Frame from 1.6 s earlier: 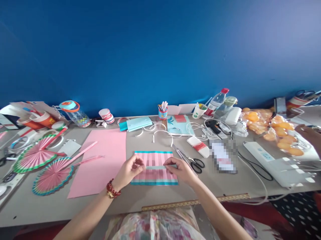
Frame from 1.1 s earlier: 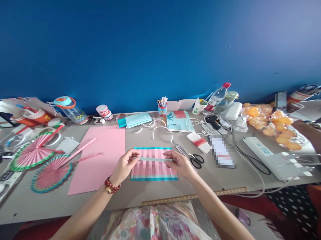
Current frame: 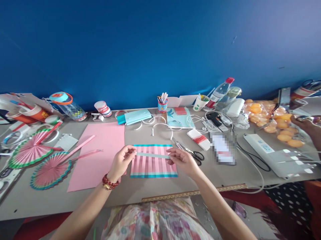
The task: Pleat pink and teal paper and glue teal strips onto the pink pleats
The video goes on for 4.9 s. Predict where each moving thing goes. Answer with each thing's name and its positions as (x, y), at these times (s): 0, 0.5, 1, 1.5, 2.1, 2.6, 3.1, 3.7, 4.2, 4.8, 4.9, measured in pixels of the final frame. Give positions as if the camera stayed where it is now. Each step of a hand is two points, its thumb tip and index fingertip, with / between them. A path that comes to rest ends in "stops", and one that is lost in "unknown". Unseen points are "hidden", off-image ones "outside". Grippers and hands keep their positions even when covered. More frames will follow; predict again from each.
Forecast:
narrow light teal paper strip: (152, 155) (152, 155) (151, 153) (152, 142) (151, 140) stops
thin, nearly empty tape roll: (162, 131) (162, 131) (162, 131) (162, 131) (162, 131) (179, 118) (189, 112) (173, 117) (178, 115) (161, 131) (160, 131)
left hand: (135, 152)/(136, 151) (134, 151)/(135, 150) (134, 151)/(136, 151) (136, 141)/(138, 142) (137, 142)/(139, 142) (135, 137)/(137, 137) (138, 140)/(140, 140) (155, 128)/(154, 118) (153, 117)/(155, 117) (155, 134)/(154, 133) (154, 135)/(153, 134)
right hand: (169, 157)/(167, 152) (170, 157)/(167, 156) (170, 155)/(166, 153) (170, 141)/(166, 141) (177, 131)/(173, 130) (186, 120)/(184, 120) (190, 113)/(188, 114) (176, 118)/(175, 118) (181, 117)/(180, 118) (167, 138)/(164, 139) (164, 140)/(161, 140)

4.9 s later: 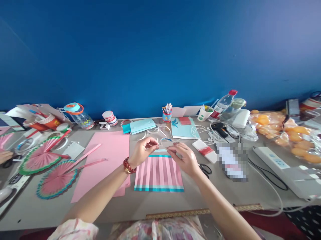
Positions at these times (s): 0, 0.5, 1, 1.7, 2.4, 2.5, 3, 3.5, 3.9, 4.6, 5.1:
thin, nearly empty tape roll: (167, 143) (165, 145) (164, 141) (161, 142) (167, 139) (171, 140) (178, 137) stops
white double-sided tape roll: (152, 129) (152, 129) (152, 129) (152, 129) (152, 129) (152, 129) (152, 129) (155, 127) (147, 125) (155, 144) (157, 148)
left hand: (160, 146)/(158, 145) (151, 147)/(149, 150) (147, 148)/(146, 151) (142, 147)/(142, 150) (144, 144)/(146, 141) (142, 143)/(143, 139) (148, 135)/(150, 136) (154, 130)/(154, 130) (146, 116)/(145, 118) (147, 145)/(149, 140) (147, 154)/(145, 144)
right hand: (170, 151)/(167, 152) (166, 149)/(168, 153) (165, 148)/(166, 152) (154, 146)/(157, 147) (164, 145)/(166, 147) (168, 146)/(169, 148) (179, 143)/(179, 145) (179, 139)/(177, 139) (174, 138)/(171, 138) (162, 156)/(159, 157) (162, 162)/(156, 162)

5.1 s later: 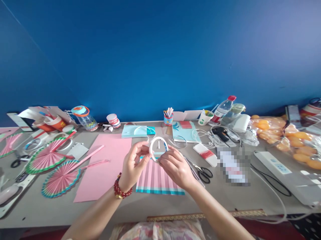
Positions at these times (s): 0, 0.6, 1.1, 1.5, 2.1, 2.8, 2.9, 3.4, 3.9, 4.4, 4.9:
white double-sided tape roll: (159, 149) (159, 155) (160, 165) (160, 169) (156, 167) (156, 168) (156, 168) (156, 167) (158, 175) stops
left hand: (149, 154)/(148, 144) (148, 149)/(150, 145) (154, 171)/(160, 162) (148, 165)/(153, 163) (146, 163)/(150, 162) (146, 161)/(146, 159) (146, 161)/(147, 159) (146, 163)/(148, 158) (153, 175)/(159, 173) stops
right hand: (163, 163)/(158, 163) (166, 168)/(161, 166) (160, 177)/(159, 170) (168, 179)/(163, 176) (164, 177)/(161, 175) (167, 177)/(160, 174) (168, 178)/(159, 172) (166, 174)/(158, 171) (166, 177)/(161, 176) (165, 177)/(159, 176) (171, 178)/(161, 174)

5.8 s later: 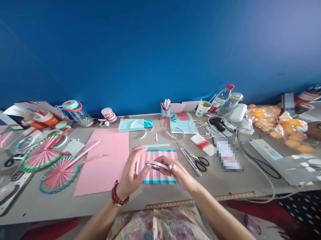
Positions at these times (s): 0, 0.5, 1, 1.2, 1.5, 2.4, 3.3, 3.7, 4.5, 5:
white double-sided tape roll: (157, 167) (161, 168) (158, 169) (159, 171) (166, 151) (169, 141) stops
left hand: (149, 166)/(150, 153) (163, 170)/(163, 169) (152, 164)/(154, 166) (135, 153)/(135, 155) (137, 146)/(137, 147) (140, 144)/(140, 146) (140, 145)/(140, 147) stops
right hand: (172, 165)/(154, 165) (170, 168)/(154, 159) (158, 169)/(156, 171) (164, 165)/(166, 173) (166, 152)/(169, 155) (164, 141)/(164, 145) (162, 143)/(162, 145) stops

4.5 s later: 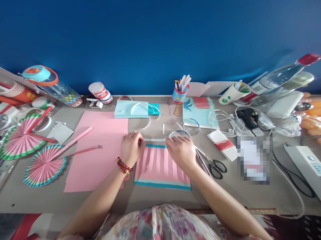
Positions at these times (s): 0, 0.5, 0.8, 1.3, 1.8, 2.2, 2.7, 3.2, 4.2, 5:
white double-sided tape roll: (179, 137) (179, 136) (179, 136) (179, 136) (181, 135) (181, 134) (181, 133) (181, 133) (183, 130) hidden
left hand: (141, 140)/(142, 142) (141, 140)/(141, 141) (139, 140)/(141, 138) (152, 150)/(162, 143) (149, 150)/(159, 142) (151, 151)/(158, 142) (150, 151)/(158, 142) (150, 151)/(158, 142) (168, 162)/(168, 142) (162, 165)/(165, 144)
right hand: (171, 142)/(170, 144) (171, 141)/(170, 144) (171, 141)/(170, 144) (169, 141)/(170, 144) (170, 139)/(171, 137) (170, 139)/(170, 136) (170, 138)/(170, 135) (170, 138)/(170, 134) (172, 138)/(172, 133) (181, 138)/(181, 140)

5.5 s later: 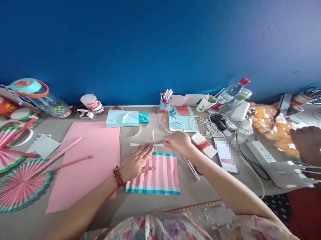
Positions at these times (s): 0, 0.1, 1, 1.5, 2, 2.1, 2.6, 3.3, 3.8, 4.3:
narrow light teal paper strip: (148, 145) (148, 145) (148, 145) (148, 145) (148, 145) (148, 145) (148, 145) (152, 150) (152, 152) (152, 159)
white double-sided tape roll: hidden hidden (171, 138) (166, 137) (171, 139) (173, 139) (179, 141) (178, 141) (160, 134) (161, 137)
left hand: (153, 168)/(155, 148) (153, 168)/(155, 148) (153, 168)/(155, 148) (155, 153)/(161, 145) (156, 155)/(166, 150) (156, 156)/(167, 150) (158, 158)/(165, 153) (143, 145)/(145, 144) (143, 148)/(144, 149) (140, 160)/(141, 162)
right hand: (165, 143)/(168, 144) (165, 144)/(169, 144) (165, 146)/(167, 144) (167, 146)/(168, 145) (169, 145)/(168, 145) (169, 145)/(168, 146) (169, 149)/(167, 149) (176, 146)/(173, 141) (158, 142)/(152, 132) (156, 140)/(154, 135)

